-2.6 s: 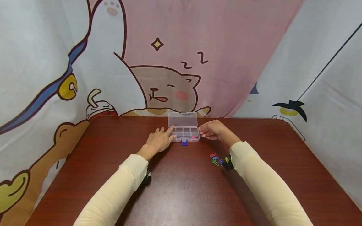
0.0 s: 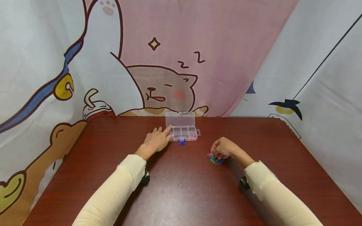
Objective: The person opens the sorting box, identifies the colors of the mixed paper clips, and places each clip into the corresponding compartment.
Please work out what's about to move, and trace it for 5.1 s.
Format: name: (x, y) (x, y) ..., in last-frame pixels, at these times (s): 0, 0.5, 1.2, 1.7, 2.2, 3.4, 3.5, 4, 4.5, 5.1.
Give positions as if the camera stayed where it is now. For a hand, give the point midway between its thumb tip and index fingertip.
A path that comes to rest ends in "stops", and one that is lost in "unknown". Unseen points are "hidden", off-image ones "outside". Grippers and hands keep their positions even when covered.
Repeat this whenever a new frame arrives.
red paper clip: (210, 154) (210, 154) (205, 139) (197, 131) (195, 131) (200, 149) (199, 149) (199, 149) (199, 149) (197, 141)
right hand: (216, 154) (216, 155) (211, 142) (200, 133) (198, 132) (203, 146) (203, 148) (204, 150) (204, 151) (202, 142)

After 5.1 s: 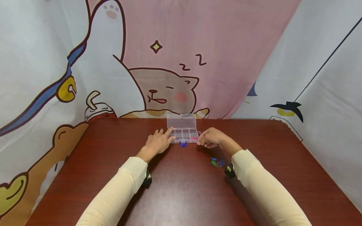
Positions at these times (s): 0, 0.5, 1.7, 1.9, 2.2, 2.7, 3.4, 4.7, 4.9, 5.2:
red paper clip: (198, 143) (196, 134) hidden hidden hidden hidden hidden hidden hidden hidden
blue paper clip: (213, 158) (213, 158) (213, 158) (213, 158) (213, 158) (213, 158) (212, 157) (206, 144) (204, 140) (199, 134)
right hand: (204, 143) (200, 134) (211, 144) (215, 149) (219, 156) (219, 159) (218, 158) (212, 145) (209, 141) (203, 135)

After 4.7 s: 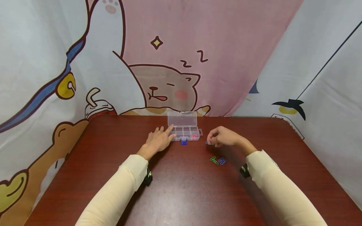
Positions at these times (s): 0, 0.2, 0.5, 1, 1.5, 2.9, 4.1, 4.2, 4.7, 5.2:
blue paper clip: (207, 143) (205, 138) (200, 132) (191, 130) (191, 131) hidden hidden hidden hidden hidden
right hand: (213, 143) (210, 139) (204, 133) (195, 130) (195, 130) (214, 143) (217, 158) stops

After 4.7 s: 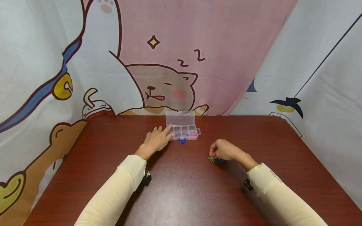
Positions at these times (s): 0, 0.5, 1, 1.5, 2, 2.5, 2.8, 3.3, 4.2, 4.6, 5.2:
green paper clip: (211, 157) (211, 157) (211, 157) (205, 135) (199, 127) (194, 123) (194, 124) (193, 131) hidden hidden hidden
right hand: (216, 157) (216, 157) (217, 156) (209, 137) (203, 126) (198, 123) (197, 122) (201, 122) (212, 129) (216, 145) (218, 159)

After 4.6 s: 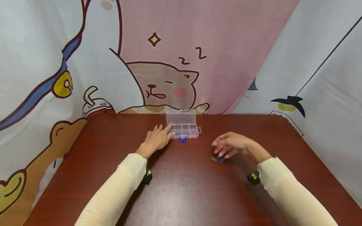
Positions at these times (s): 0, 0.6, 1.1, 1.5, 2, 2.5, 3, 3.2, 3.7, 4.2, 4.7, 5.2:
green paper clip: (214, 159) (214, 159) (214, 159) (213, 159) (213, 159) (213, 159) (208, 139) (205, 135) (198, 128) (194, 125) (193, 129) hidden
right hand: (217, 144) (219, 157) (219, 160) (220, 160) (220, 160) (220, 160) (216, 142) (211, 138) (201, 128) (197, 124) (199, 125) (201, 127)

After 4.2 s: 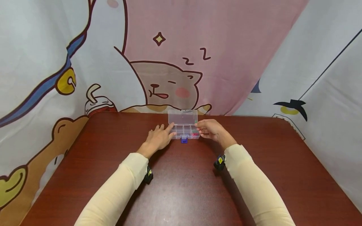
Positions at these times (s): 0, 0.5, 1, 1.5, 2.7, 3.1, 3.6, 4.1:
right hand: (199, 125) (201, 126) (203, 128) (210, 135) (225, 156) stops

